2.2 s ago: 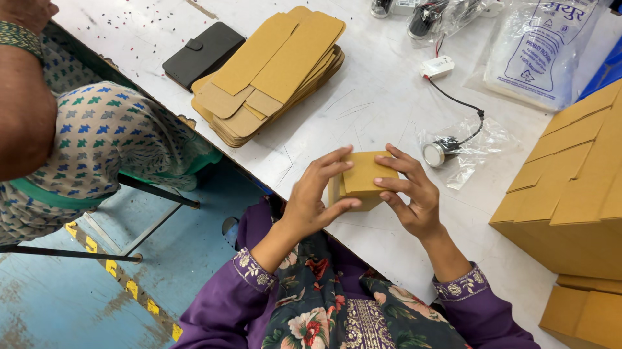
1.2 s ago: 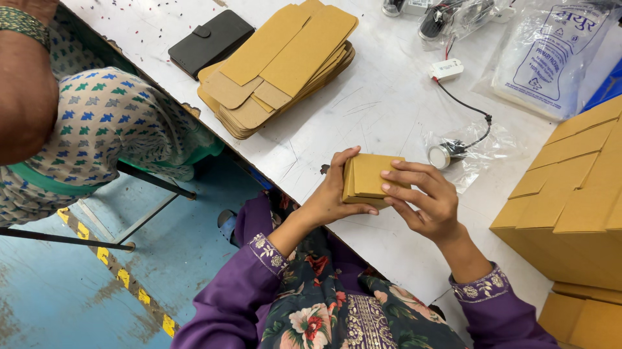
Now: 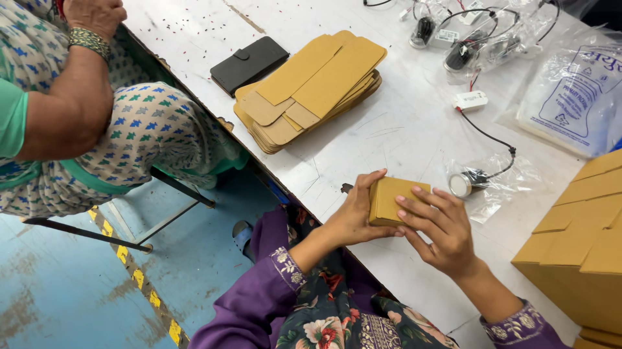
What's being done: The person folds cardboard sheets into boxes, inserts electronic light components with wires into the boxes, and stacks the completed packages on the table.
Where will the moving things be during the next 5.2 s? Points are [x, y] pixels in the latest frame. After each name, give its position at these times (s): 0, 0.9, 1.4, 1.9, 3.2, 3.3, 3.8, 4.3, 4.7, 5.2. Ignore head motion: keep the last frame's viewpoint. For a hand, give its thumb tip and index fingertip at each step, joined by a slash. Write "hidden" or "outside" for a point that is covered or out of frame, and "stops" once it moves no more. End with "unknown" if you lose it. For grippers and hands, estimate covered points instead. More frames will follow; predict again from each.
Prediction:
small brown cardboard box: [397, 203] [478, 159] outside outside stops
brown cardboard box folded from a flat sheet: [316, 80] [316, 80] [316, 80] [316, 80] [315, 69] [315, 69] [325, 67] [390, 110] [443, 176] [443, 218]
left hand: [402, 237]/[386, 168] [447, 128]/[428, 104] outside [564, 163]/[585, 98] [292, 84]/[265, 57] [295, 87]/[265, 57] [292, 71]/[278, 48] [336, 117]/[329, 98] [393, 204]/[386, 185] [438, 232]/[459, 173]
right hand: [399, 225]/[398, 211] [579, 345]/[568, 324] [514, 332]/[522, 293] [452, 292]/[451, 265] [324, 347]/[308, 337] [323, 346]/[307, 334] [325, 342]/[307, 331] [342, 333]/[324, 319] [457, 195]/[469, 171] [425, 198]/[428, 163]

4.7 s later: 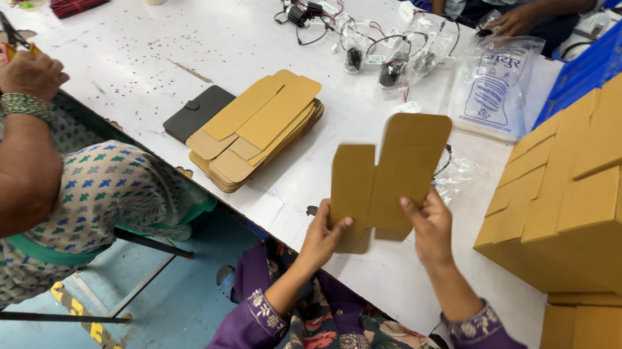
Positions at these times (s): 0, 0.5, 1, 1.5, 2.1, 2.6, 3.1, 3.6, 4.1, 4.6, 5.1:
brown cardboard box folded from a flat sheet: [386, 182] [393, 219] [396, 236] [388, 243] [376, 224] [391, 209] [398, 208] [390, 215] [384, 217] stops
left hand: [351, 216]/[344, 200] [387, 232]/[388, 177] [381, 223]/[376, 201] [371, 235]/[368, 219] [365, 242]/[356, 182] [377, 242]/[366, 172] [393, 234]/[383, 206] [379, 217]/[379, 198] [379, 249]/[385, 214] [374, 257]/[364, 225] [365, 244]/[370, 229]
right hand: [402, 197]/[409, 173] [380, 205]/[377, 173] [428, 254]/[384, 230] [410, 267]/[371, 214] [395, 247]/[384, 188] [395, 239]/[403, 208] [397, 231]/[432, 184] [385, 239]/[408, 189] [381, 243]/[399, 205] [379, 242]/[395, 217] [386, 242]/[400, 218]

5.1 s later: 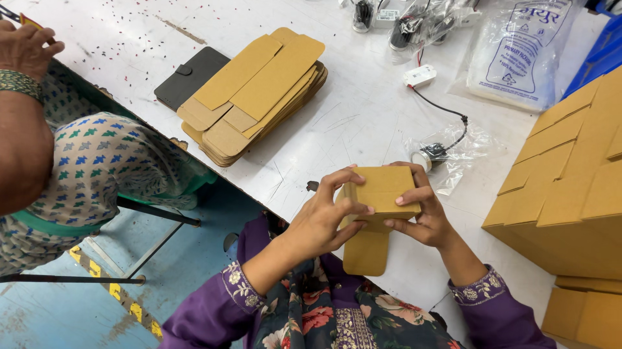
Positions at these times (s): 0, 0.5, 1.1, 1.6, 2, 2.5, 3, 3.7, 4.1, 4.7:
brown cardboard box folded from a flat sheet: [377, 204] [387, 204] [356, 210] [357, 204] [354, 182] [352, 178] [356, 179] [364, 171] [361, 172] [367, 175]
bagged LED light with wire and white driver: [433, 154] [433, 154] [433, 154] [433, 154] [433, 154] [433, 154] [429, 158] [425, 144] [366, 180] [372, 185]
left hand: [362, 228]/[366, 213] [333, 214]/[323, 173] [343, 231]/[331, 177] [344, 239]/[338, 180] [349, 213]/[329, 164] [348, 214]/[327, 165] [351, 214]/[330, 163] [366, 203]/[336, 160] [367, 204]/[336, 160] [368, 212]/[343, 162]
right hand: [384, 225]/[400, 200] [422, 170]/[410, 151] [370, 174]/[343, 186] [375, 193]/[371, 180] [383, 331]/[363, 289] [431, 152]/[430, 100] [436, 174]/[446, 163] [431, 143]/[446, 137] [393, 186]/[386, 171] [442, 160]/[440, 150]

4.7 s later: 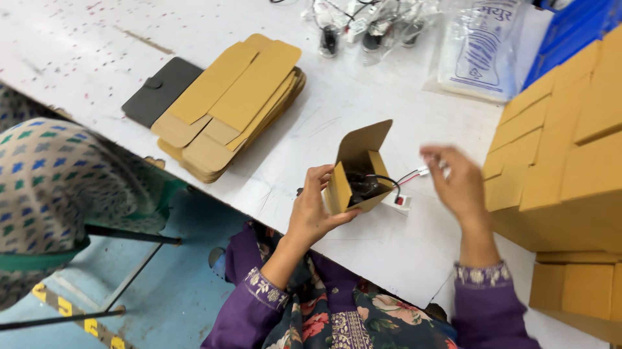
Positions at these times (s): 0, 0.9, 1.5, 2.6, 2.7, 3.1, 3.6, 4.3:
bagged LED light with wire and white driver: [365, 186] [398, 196] [363, 185] [358, 184] [355, 186] [357, 186] [355, 189] [361, 186]
left hand: [363, 213]/[333, 165] [359, 215]/[333, 167] [354, 214]/[332, 168] [355, 216]/[332, 165] [355, 216]/[331, 165] [356, 216]/[330, 165] [353, 216]/[329, 164] [357, 171]/[347, 151]
right hand: [428, 155]/[425, 146] [477, 185]/[479, 139] [380, 188]/[361, 169] [370, 190]/[362, 172] [365, 197]/[356, 167] [376, 185]/[362, 181] [367, 188]/[368, 181] [368, 204]/[374, 193]

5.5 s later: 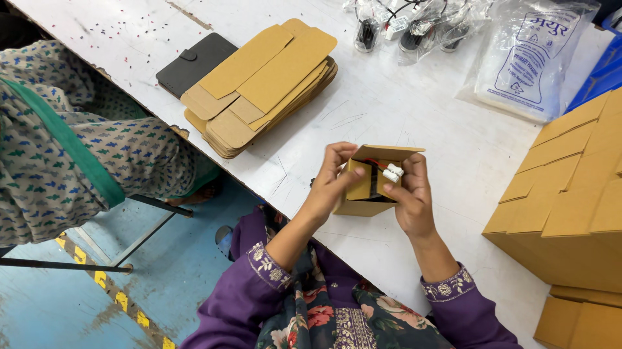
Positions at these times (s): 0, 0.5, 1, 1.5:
brown cardboard box folded from a flat sheet: [373, 182] [371, 187] [372, 189] [380, 195]
bagged LED light with wire and white driver: [385, 175] [382, 190] [379, 202] hidden
left hand: [361, 169]/[355, 147] [364, 184]/[358, 149] [378, 182]/[365, 147] [377, 222]/[377, 192]
right hand: [387, 186]/[398, 153] [395, 196]/[401, 149] [383, 195]/[386, 154] [402, 198]/[388, 161]

